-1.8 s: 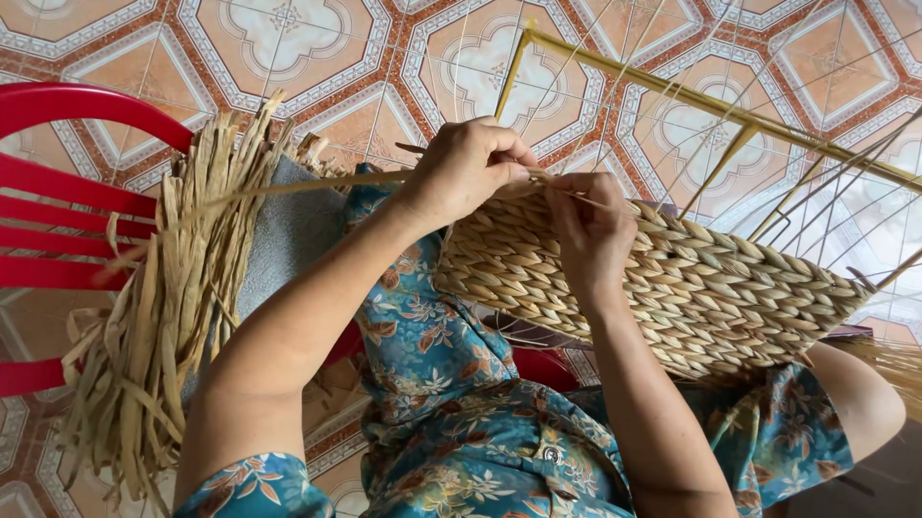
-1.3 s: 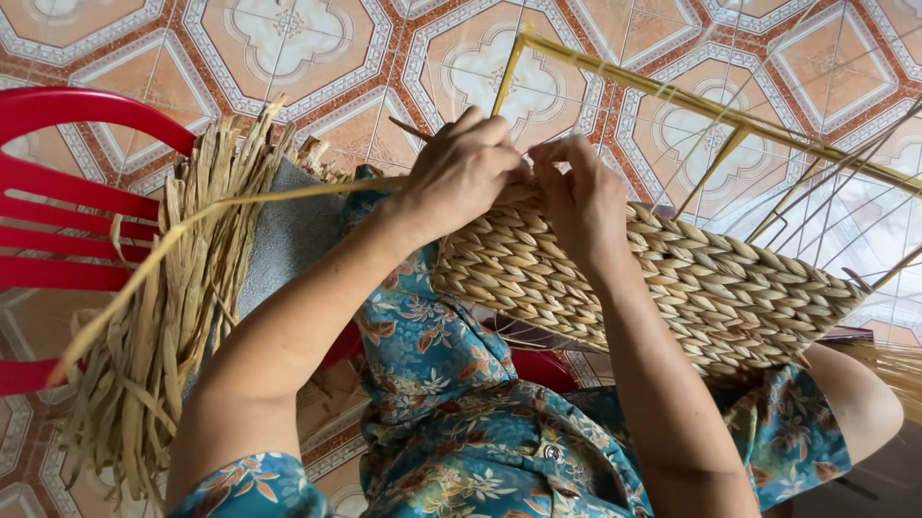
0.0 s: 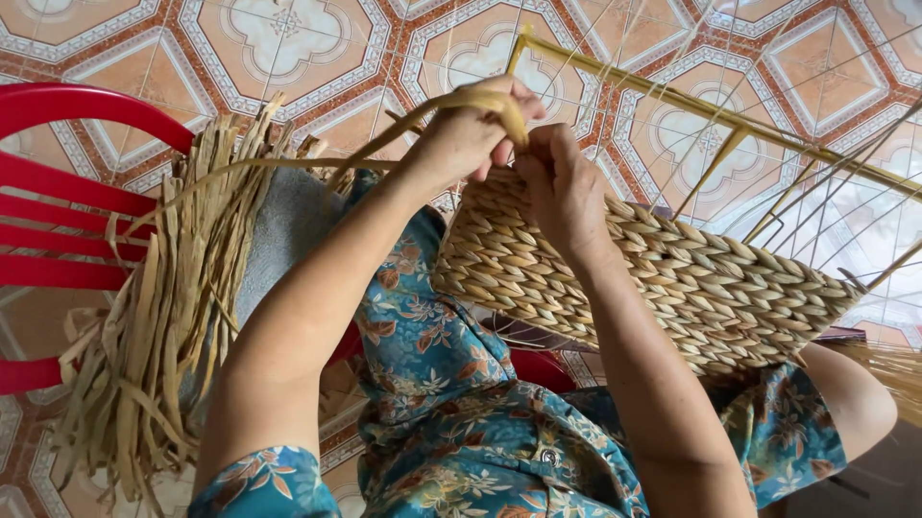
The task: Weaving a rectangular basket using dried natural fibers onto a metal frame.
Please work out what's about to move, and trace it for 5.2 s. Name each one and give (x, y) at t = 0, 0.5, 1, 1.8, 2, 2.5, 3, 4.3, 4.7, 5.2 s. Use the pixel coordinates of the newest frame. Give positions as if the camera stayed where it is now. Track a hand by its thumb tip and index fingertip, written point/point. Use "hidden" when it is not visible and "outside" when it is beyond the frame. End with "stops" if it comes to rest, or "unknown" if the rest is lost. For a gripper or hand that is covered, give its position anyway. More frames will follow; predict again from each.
woven basket on metal frame: (655, 252) (656, 255) (657, 257) (653, 254) (656, 257) (656, 252) (645, 250) (667, 276) (630, 257) (633, 257)
long dried fiber strand: (259, 163) (399, 222) (343, 144) (341, 127) (349, 137) (513, 64) (485, 53) (443, 155) (399, 148) (399, 147)
shorter dried fiber strand: (425, 109) (476, 93) (486, 186) (522, 61) (523, 57) (468, 199) stops
left hand: (511, 123)/(524, 119) outside/(382, 2) (469, 176)/(458, 148) (477, 110)/(482, 95) (488, 101)/(510, 111) (456, 110)/(473, 116) (413, 86)/(415, 94) (363, 117)/(379, 106) (316, 116)/(328, 112) (317, 112)/(331, 104)
right hand: (526, 159)/(531, 149) (517, 145)/(521, 143) (520, 153)/(524, 146) (511, 135)/(527, 122) (509, 123)/(521, 122) (516, 179)/(508, 154) (737, 350)/(731, 329) (913, 461)/(914, 448) outside outside/(920, 412)

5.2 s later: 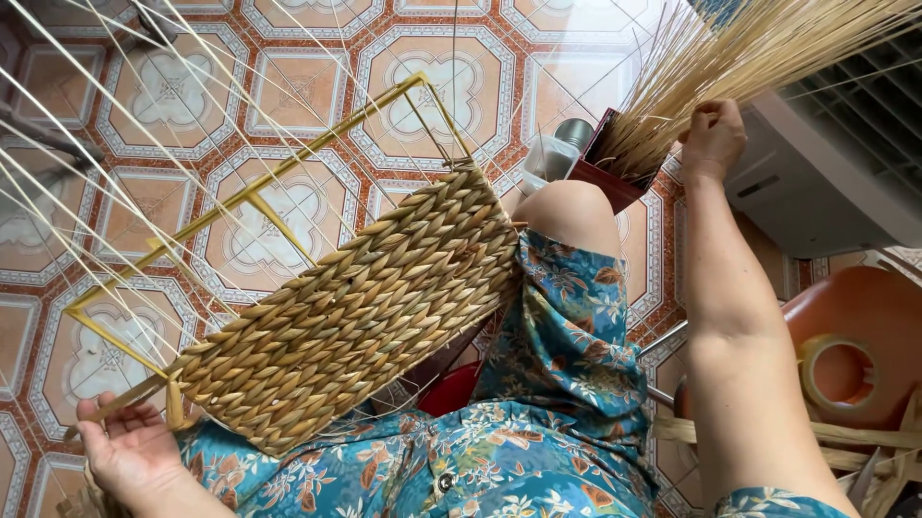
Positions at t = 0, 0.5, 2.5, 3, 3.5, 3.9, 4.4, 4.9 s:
thin pale reed stick: hidden (782, 65) hidden (691, 384) (400, 442) (353, 415) (358, 415) (251, 408)
left hand: (76, 428)/(86, 408) (82, 426)/(90, 406) (97, 472)/(97, 458) (404, 474)/(449, 352) (238, 411)/(271, 372) (345, 427)/(368, 398) (369, 411)/(387, 394) (280, 409)/(316, 386)

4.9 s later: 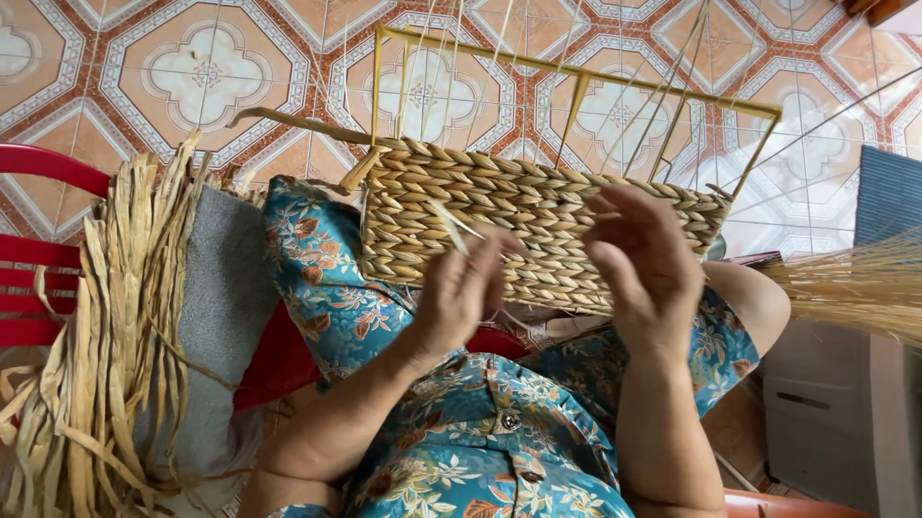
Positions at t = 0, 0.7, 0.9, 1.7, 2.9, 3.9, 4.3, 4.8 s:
woven basket on metal frame: (545, 204) (545, 204) (545, 204) (547, 195) (517, 211) (538, 214) (561, 205) (560, 210)
long dried fiber strand: (303, 124) (303, 124) (303, 124) (303, 124) (303, 124) (175, 93) (209, 120) (279, 110)
shorter dried fiber strand: (359, 171) (359, 171) (359, 171) (359, 178) (289, 216) (290, 162) (297, 156) (359, 103)
thin pale reed stick: (458, 230) (415, 240) (366, 224) (207, 71) (330, 53) (343, 216) (331, 246) (331, 246)
left hand: (490, 250)/(520, 258) (315, 209)/(355, 210) (287, 210)/(325, 208) (334, 196)/(361, 207) (360, 154)/(356, 150) (371, 151)/(373, 144) (388, 132)/(390, 135) (371, 140)/(393, 140)
right hand: (584, 247)/(601, 200) (551, 238)/(543, 235) (494, 231)/(482, 213) outside (367, 124)/(374, 126) (351, 137)/(364, 136) (408, 136)/(398, 99) (403, 124)/(421, 95)

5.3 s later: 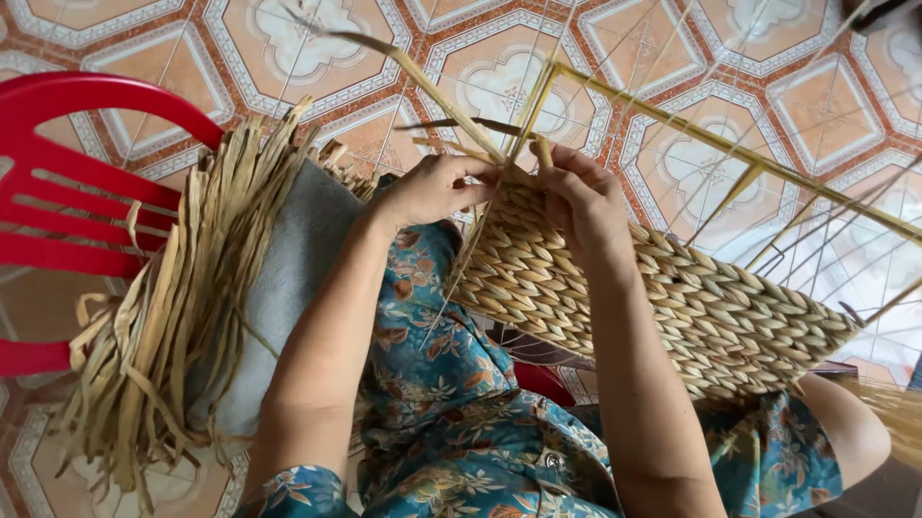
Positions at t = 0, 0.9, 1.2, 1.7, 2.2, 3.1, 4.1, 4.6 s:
woven basket on metal frame: (663, 281) (670, 272) (664, 267) (664, 271) (663, 269) (667, 269) (659, 262) (666, 269)
long dried fiber strand: (418, 79) (431, 224) (616, 268) (580, 271) (621, 232) (694, 307) (604, 231) (703, 284)
shorter dried fiber strand: (497, 127) (530, 284) (496, 299) (489, 289) (496, 301) (718, 86) (583, 203) (728, 321)
left hand: (495, 190)/(500, 185) (513, 161)/(520, 150) (518, 163)/(517, 158) (530, 162)/(522, 153) (546, 151)/(544, 162) (547, 165)/(547, 157) (537, 118)/(529, 124) (576, 206)/(567, 195)
right hand: (552, 170)/(542, 149) (560, 389)/(546, 377) (571, 308)/(555, 298) (545, 201)/(542, 190) (622, 236)/(633, 232) (573, 164)/(570, 138) (602, 218)/(624, 215) (581, 198)/(596, 193)

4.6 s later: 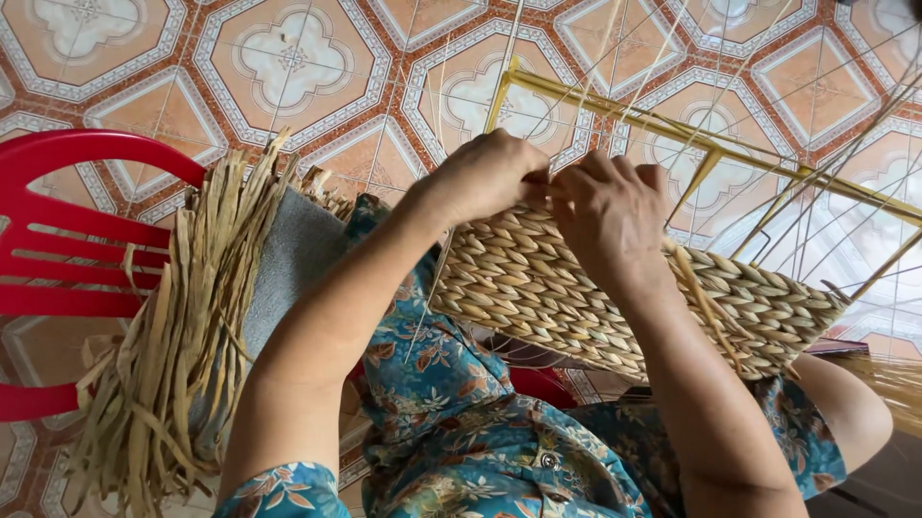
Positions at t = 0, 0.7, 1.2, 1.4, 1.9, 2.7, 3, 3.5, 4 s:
woven basket on metal frame: (641, 262) (641, 265) (649, 264) (648, 259) (640, 261) (650, 266) (647, 268) (621, 258) (649, 237)
long dried fiber strand: (684, 273) (656, 184) (615, 230) (602, 217) (602, 213) (606, 272) (622, 291) (644, 273) (644, 273)
shorter dried fiber strand: (706, 309) (576, 276) (551, 278) (548, 273) (587, 258) (653, 231) (615, 230) (658, 242) (658, 242)
left hand: (549, 207)/(539, 197) (539, 183)/(537, 179) (557, 177)/(552, 188) (542, 158)/(545, 140) (571, 209)/(569, 199) (565, 198)/(563, 199) (581, 204)/(578, 202) (411, 193)/(414, 172) (214, 253)/(201, 257)
right hand: (549, 200)/(563, 193) (635, 202)/(622, 196) (618, 230)/(637, 227) (618, 236)/(633, 232) (623, 213)/(630, 206) (645, 230)/(629, 210) (629, 240)/(643, 224) (730, 295)/(739, 279) (814, 315)/(806, 303)

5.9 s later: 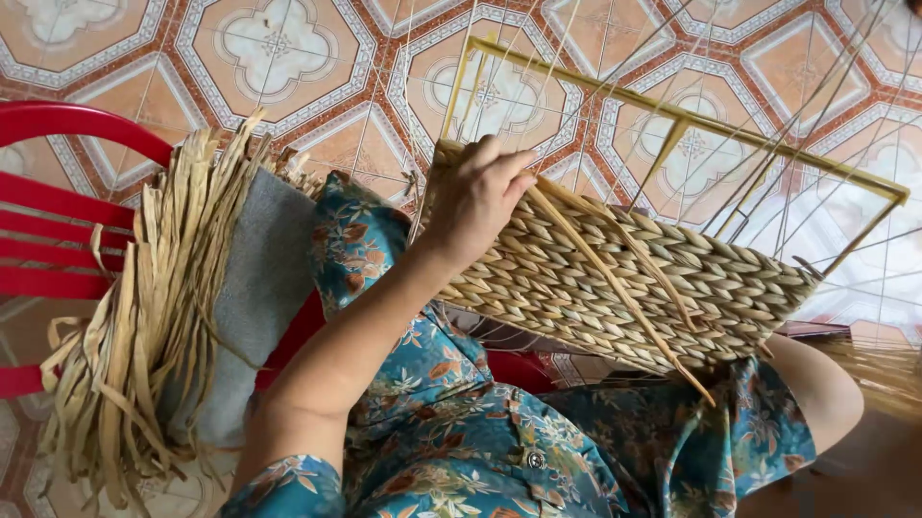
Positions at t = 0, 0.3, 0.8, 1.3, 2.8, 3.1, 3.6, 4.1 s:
long dried fiber strand: (619, 288) (567, 243) (542, 222) hidden (696, 241) (781, 256) (790, 266) (805, 261)
shorter dried fiber strand: (634, 245) (574, 209) hidden hidden (585, 224) (746, 323) (616, 274) (628, 308)
wide pale fiber strand: hidden (733, 307) (715, 280) (733, 305) (737, 326) (777, 247) (746, 202) (702, 250)
left hand: (534, 176)/(531, 156) (532, 181)/(527, 177) (528, 194)/(533, 171) (555, 184)/(554, 175) (559, 186)/(571, 150) (589, 205)/(579, 202) (575, 190)/(576, 184) (592, 199)/(596, 196)
right hand: (788, 329)/(802, 310) (575, 207)/(575, 194) (537, 192)/(548, 179) (589, 219)/(599, 222) (607, 264)/(617, 254) (642, 206)/(653, 195) (653, 173)/(648, 165) (683, 227)/(700, 191)

